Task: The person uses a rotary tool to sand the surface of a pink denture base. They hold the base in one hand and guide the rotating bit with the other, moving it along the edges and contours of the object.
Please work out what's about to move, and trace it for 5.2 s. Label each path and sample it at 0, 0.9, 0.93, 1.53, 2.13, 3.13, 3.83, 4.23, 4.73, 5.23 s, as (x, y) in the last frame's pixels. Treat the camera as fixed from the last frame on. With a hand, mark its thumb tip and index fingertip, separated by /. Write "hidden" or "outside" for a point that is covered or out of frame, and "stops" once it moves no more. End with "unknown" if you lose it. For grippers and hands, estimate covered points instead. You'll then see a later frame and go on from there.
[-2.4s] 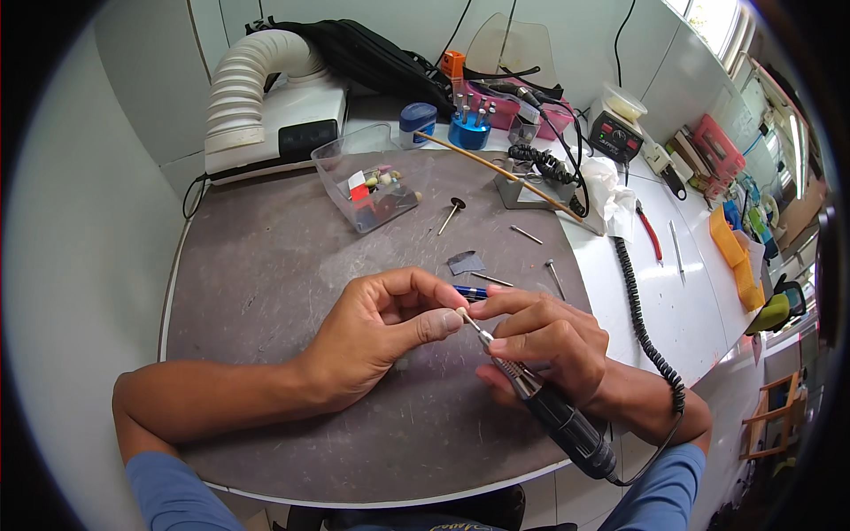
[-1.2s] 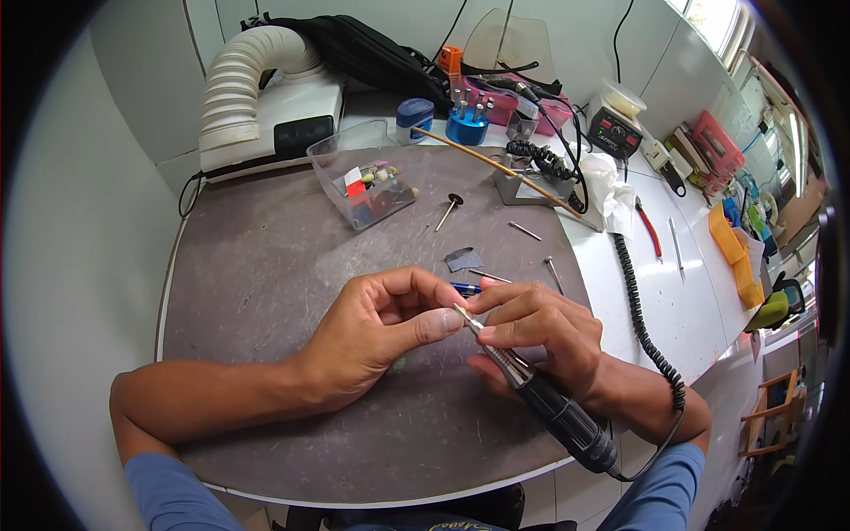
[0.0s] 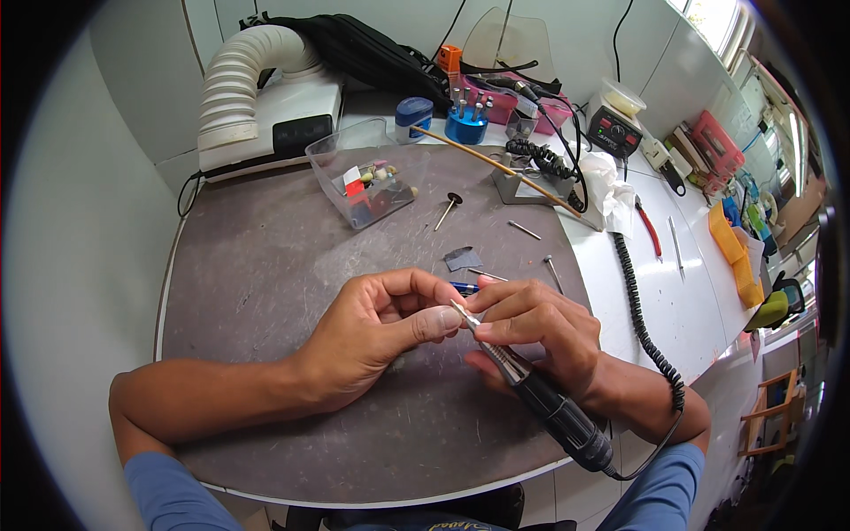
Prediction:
black rotary tool handpiece: (546, 402) (546, 402) (547, 402) (548, 403) (549, 402) hidden hidden (547, 400) (544, 402) (573, 355)

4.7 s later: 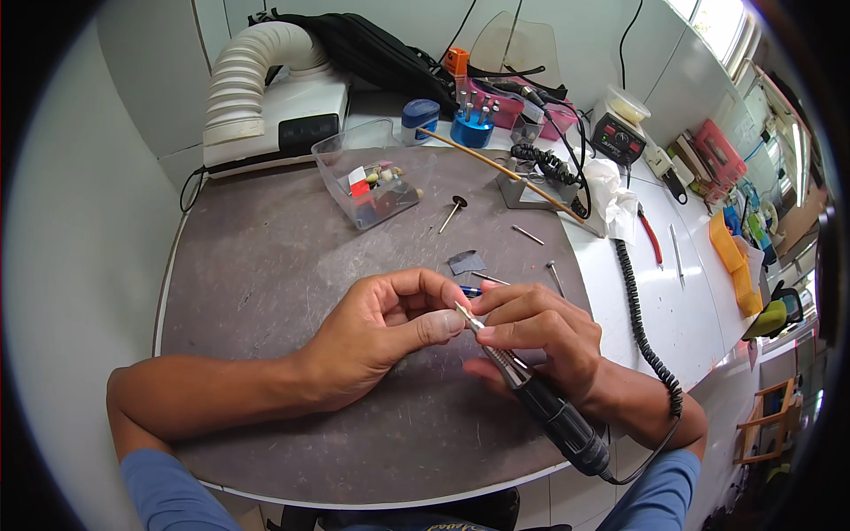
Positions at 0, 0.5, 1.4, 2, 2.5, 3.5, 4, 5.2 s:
black rotary tool handpiece: (545, 405) (574, 359) (589, 370) (568, 399) (560, 403) (558, 404) (558, 402) (554, 408)
right hand: (471, 360)/(488, 329) (484, 323)/(494, 290) (497, 341)/(500, 312) (481, 360)/(511, 332) (474, 362)/(503, 334) (472, 364)/(504, 334) (473, 363)/(502, 335) (472, 362)/(497, 339)

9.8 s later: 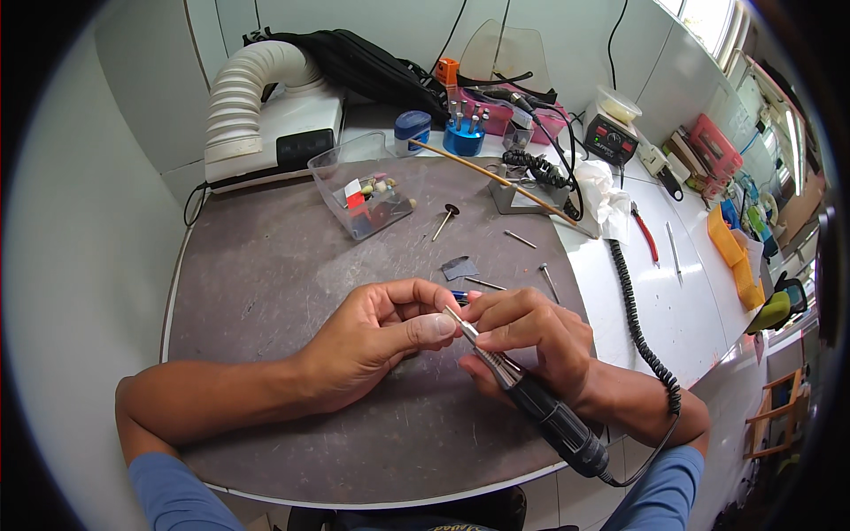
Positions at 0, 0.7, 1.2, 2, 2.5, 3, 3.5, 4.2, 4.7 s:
black rotary tool handpiece: (543, 406) (542, 403) (542, 403) (542, 405) (534, 420) (547, 407) (548, 404) (547, 405) (582, 331)
left hand: (448, 326)/(451, 316) (448, 324)/(451, 315) (448, 322)/(452, 313) (448, 326)/(448, 314) (447, 326)/(442, 310) (452, 326)/(459, 300) (445, 327)/(459, 307) (447, 325)/(460, 306) (442, 313)/(456, 315)
right hand: (463, 355)/(486, 336) (464, 356)/(484, 334) (464, 356)/(485, 334) (464, 358)/(487, 338) (464, 372)/(484, 360) (470, 358)/(494, 339) (473, 354)/(494, 336) (470, 357)/(490, 338) (497, 300)/(509, 272)

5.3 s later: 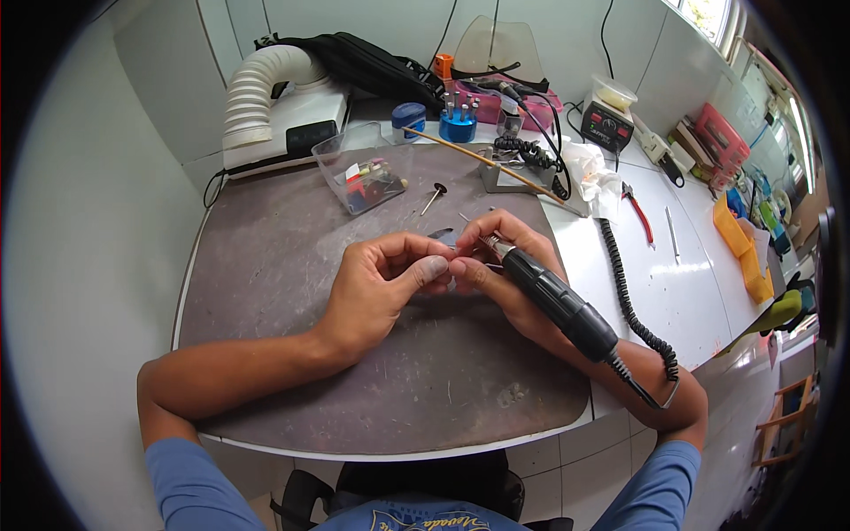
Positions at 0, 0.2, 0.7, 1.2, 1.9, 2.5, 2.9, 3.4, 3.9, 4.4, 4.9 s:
black rotary tool handpiece: (543, 291) (544, 295) (548, 294) (547, 298) (548, 308) (546, 313) (547, 313) (587, 268) (581, 272) (574, 282) (568, 292)
left hand: (445, 264)/(450, 259) (440, 266)/(451, 258) (448, 281)/(453, 263) (448, 279)/(449, 263) (445, 273)/(446, 267) (441, 278)/(445, 267) (441, 280)/(442, 268) (442, 272)/(446, 261) (435, 263)/(443, 257) (439, 267)/(443, 263) (443, 274)/(443, 269)
right hand: (457, 264)/(464, 247) (457, 271)/(463, 250) (457, 271)/(460, 252) (459, 278)/(458, 254) (458, 286)/(462, 272) (456, 288)/(460, 272) (456, 282)/(459, 270) (508, 239)/(484, 217) (499, 259)/(504, 262) (486, 270)/(494, 267) (474, 280)/(479, 274)

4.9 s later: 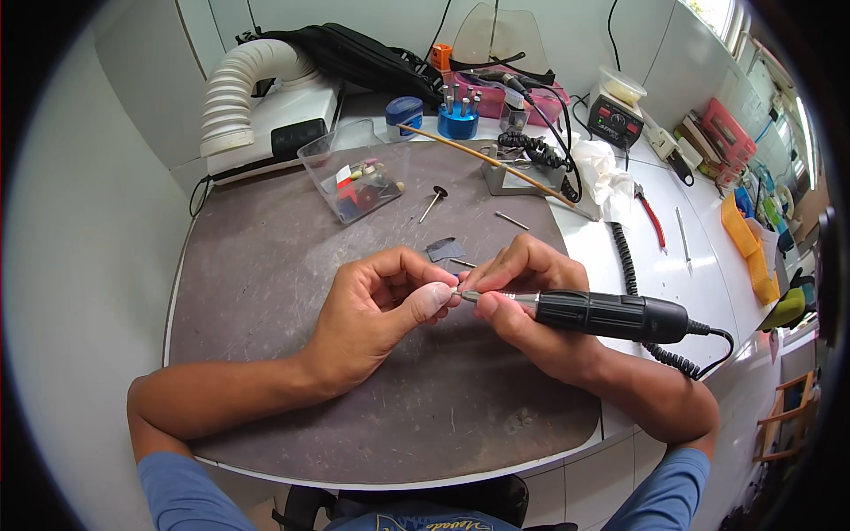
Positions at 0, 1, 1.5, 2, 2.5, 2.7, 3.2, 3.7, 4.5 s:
black rotary tool handpiece: (584, 312) (550, 294) (544, 302) (554, 314) (571, 321) (568, 324) (574, 323) (575, 321) (579, 307)
small ivory denture tooth piece: (453, 289) hidden hidden hidden (444, 280) (433, 280) (439, 283) (438, 283) (446, 288)
left hand: (446, 291)/(446, 285) (413, 287)/(411, 272) (416, 286)/(414, 274) (427, 286)/(422, 276) (437, 282)/(442, 273) (428, 276)/(434, 275) (432, 271)/(442, 283) (433, 268)/(441, 287) (441, 276)/(443, 290)
right hand: (482, 298)/(487, 290) (469, 300)/(475, 287) (466, 305)/(472, 286) (470, 308)/(479, 289) (476, 302)/(480, 285) (473, 304)/(474, 287) (475, 305)/(481, 290) (476, 302)/(482, 289) (479, 295)/(486, 289)

